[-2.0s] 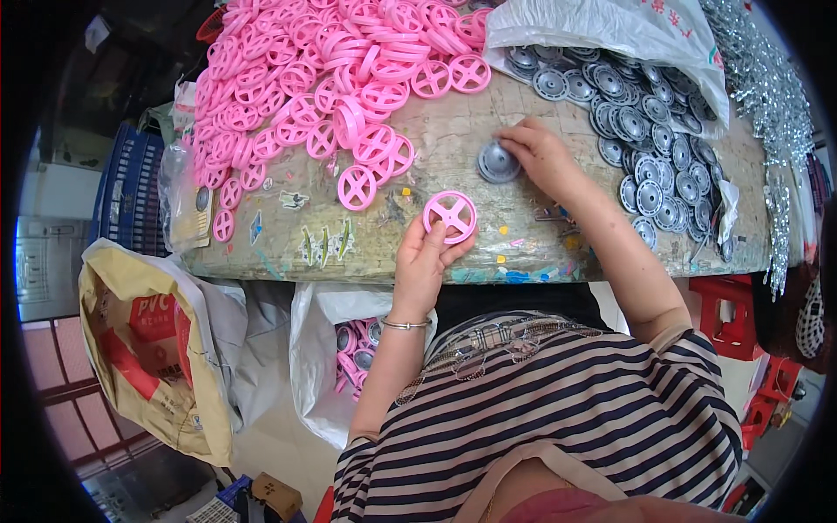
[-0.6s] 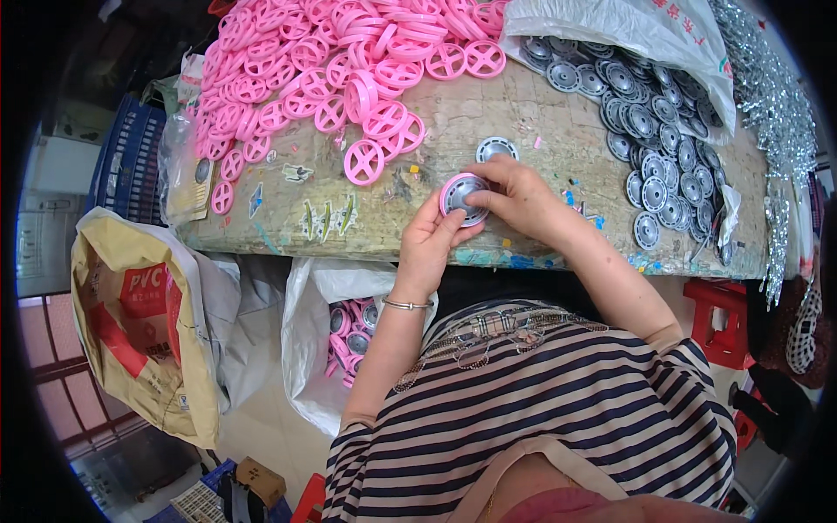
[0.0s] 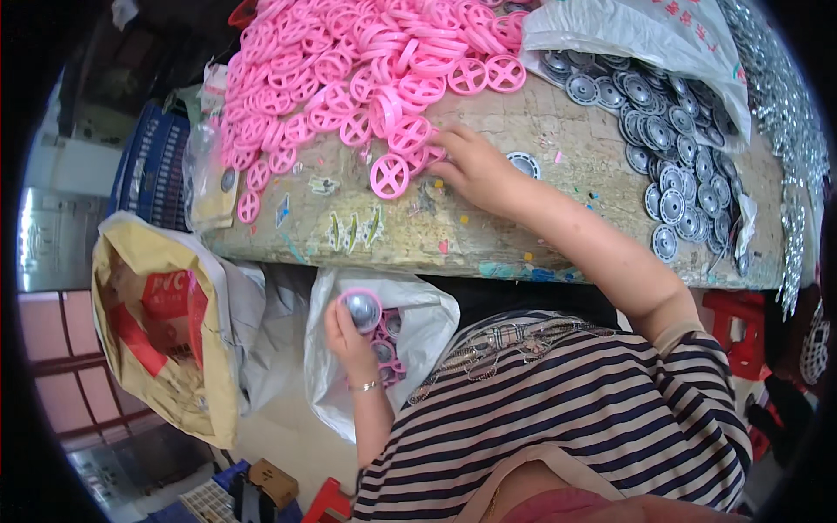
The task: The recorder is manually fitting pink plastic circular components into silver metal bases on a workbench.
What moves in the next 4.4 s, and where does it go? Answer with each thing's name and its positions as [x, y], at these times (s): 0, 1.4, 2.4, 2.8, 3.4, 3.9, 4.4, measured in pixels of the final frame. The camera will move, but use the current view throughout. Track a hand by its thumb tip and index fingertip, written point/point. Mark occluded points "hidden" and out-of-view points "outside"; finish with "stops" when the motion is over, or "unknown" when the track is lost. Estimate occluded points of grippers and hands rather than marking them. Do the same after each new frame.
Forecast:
pink plastic wheel: [411, 135] [474, 210] [363, 327] hidden hidden hidden hidden
silver disc: [521, 167] [476, 210] [361, 327] hidden hidden hidden hidden
pink plastic wheel: [390, 175] [390, 175] [378, 183] [416, 221] [466, 197] [467, 205] [429, 250]
silver disc: [582, 89] [582, 89] [582, 89] [582, 89] [580, 82] [471, 205] [432, 250]
pink plastic wheel: hidden hidden hidden [369, 182] [299, 173] stops
left hand: [340, 307]/[348, 299] [470, 222]/[463, 192] [347, 320]/[352, 316] [413, 221]/[426, 197] [452, 202]/[463, 186] [462, 215]/[460, 187] [413, 253]/[411, 232]
right hand: [431, 170]/[429, 141] [487, 206]/[479, 178] [395, 195]/[383, 175] [442, 244]/[436, 221] [573, 84]/[575, 75] [479, 201]/[474, 176] [459, 215]/[460, 204]

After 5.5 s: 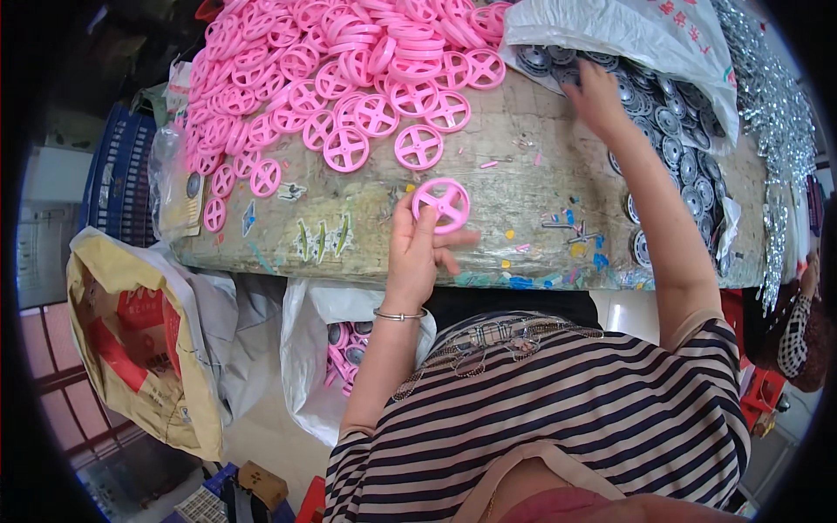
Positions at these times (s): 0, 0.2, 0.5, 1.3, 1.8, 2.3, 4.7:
pink plastic wheel: [441, 205] [442, 204] [443, 210] [453, 214] [444, 211] [436, 226] hidden
silver disc: [573, 78] [570, 82] [525, 118] [450, 224] [437, 224] [422, 240] hidden
pink plastic wheel: [418, 146] [418, 146] [418, 146] [418, 146] [418, 146] [418, 146] [424, 228]
left hand: [427, 208]/[429, 191] [442, 215]/[444, 196] [447, 229]/[437, 196] [443, 223]/[438, 192] [426, 218]/[428, 190] [438, 223]/[432, 200] [441, 219]/[432, 193]
right hand: [566, 87]/[576, 60] [567, 84]/[577, 59] [530, 118]/[522, 97] [460, 223]/[463, 203] [444, 214]/[439, 201] [435, 225]/[428, 212] [463, 212]/[450, 187]

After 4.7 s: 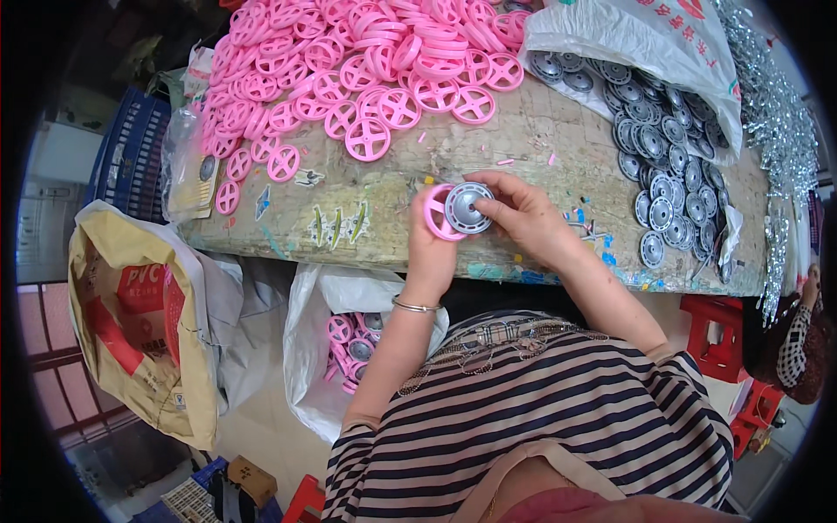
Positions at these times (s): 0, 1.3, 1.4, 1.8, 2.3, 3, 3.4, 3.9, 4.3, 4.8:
pink plastic wheel: [446, 212] [345, 310] [352, 333] hidden hidden hidden hidden hidden hidden hidden
silver disc: [468, 208] [346, 311] [353, 334] hidden hidden hidden hidden hidden hidden hidden
pink plastic wheel: hidden hidden hidden [448, 120] [465, 197] [459, 194] [459, 195] [431, 225] [347, 330] hidden
silver disc: hidden hidden hidden hidden hidden [539, 104] [459, 198] [431, 227] [347, 330] hidden
silver disc: hidden hidden hidden hidden hidden [542, 128] [526, 126] stops
bunch of silver discs: hidden hidden hidden hidden hidden hidden [689, 114] [689, 114] [689, 114] [670, 122]
left hand: [458, 210]/[449, 186] [322, 305]/[334, 297] [326, 320]/[332, 315] [387, 248]/[371, 223] [455, 201]/[457, 189] [453, 200]/[453, 184] [451, 205]/[452, 183] [409, 226]/[416, 209] [327, 324]/[326, 312] [346, 316]/[339, 310]
right hand: [480, 203]/[468, 179] [449, 119]/[449, 92] [441, 111]/[441, 80] [451, 134]/[451, 133] [534, 71]/[550, 51] [545, 110]/[539, 91] [466, 192]/[464, 168] [472, 201]/[467, 189] [645, 130]/[652, 118] [691, 100]/[708, 102]

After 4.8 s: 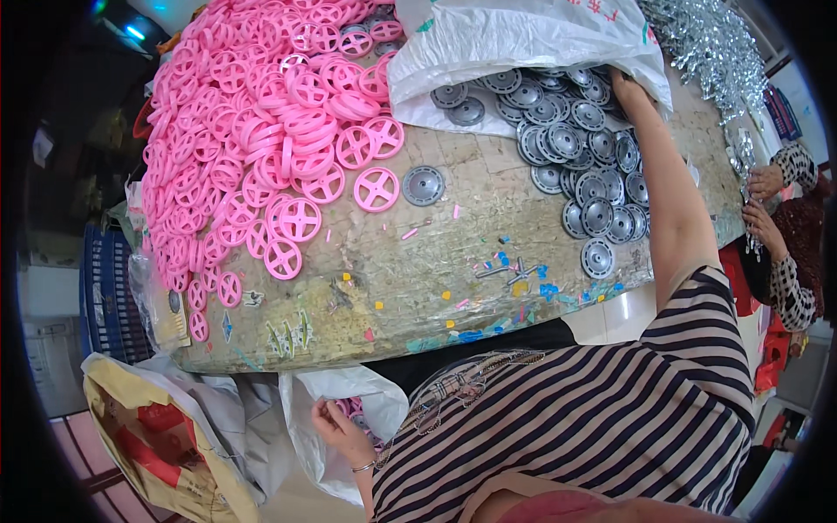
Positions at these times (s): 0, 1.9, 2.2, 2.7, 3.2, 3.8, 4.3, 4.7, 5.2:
pink plastic wheel: [377, 190] [377, 190] [353, 209] [353, 160] [355, 278] [361, 275] [367, 278] [362, 280] [355, 283]
silver disc: hidden hidden hidden hidden hidden [402, 245] [365, 266] [356, 261] [359, 277]
bunch of silver discs: [588, 98] [441, 196] [425, 194] stops
left hand: [329, 404]/[323, 399] [352, 299]/[338, 283] [352, 284]/[340, 270] [354, 286]/[343, 268] [361, 288]/[351, 261] [361, 291]/[359, 277] [374, 294]/[356, 262] [368, 291]/[351, 259] [357, 289]/[357, 265]
right hand: [605, 63]/[624, 57] [468, 190]/[467, 151] [348, 228]/[348, 183] [347, 131]/[340, 146] [348, 237]/[346, 270] [387, 222]/[377, 214] [363, 248]/[353, 238] [367, 255]/[357, 242] [396, 295]/[357, 284]

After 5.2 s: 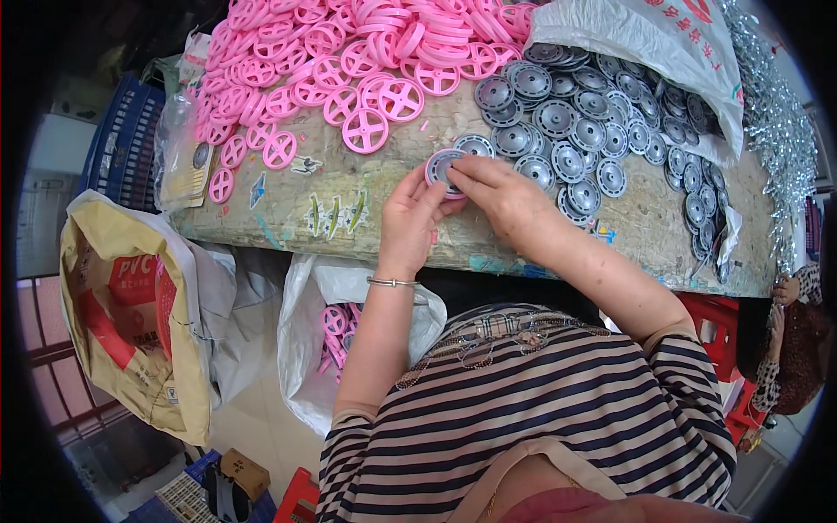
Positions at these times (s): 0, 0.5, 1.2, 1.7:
pink plastic wheel: [449, 174] [464, 180] [458, 188] [468, 178]
silver disc: [449, 173] [465, 183] [458, 192] [467, 182]
left hand: [439, 185]/[443, 164] [454, 193]/[451, 164] [438, 186]/[444, 176] [454, 197]/[433, 167]
right hand: [482, 203]/[451, 175] [471, 189]/[468, 170] [461, 194]/[459, 174] [470, 186]/[467, 176]

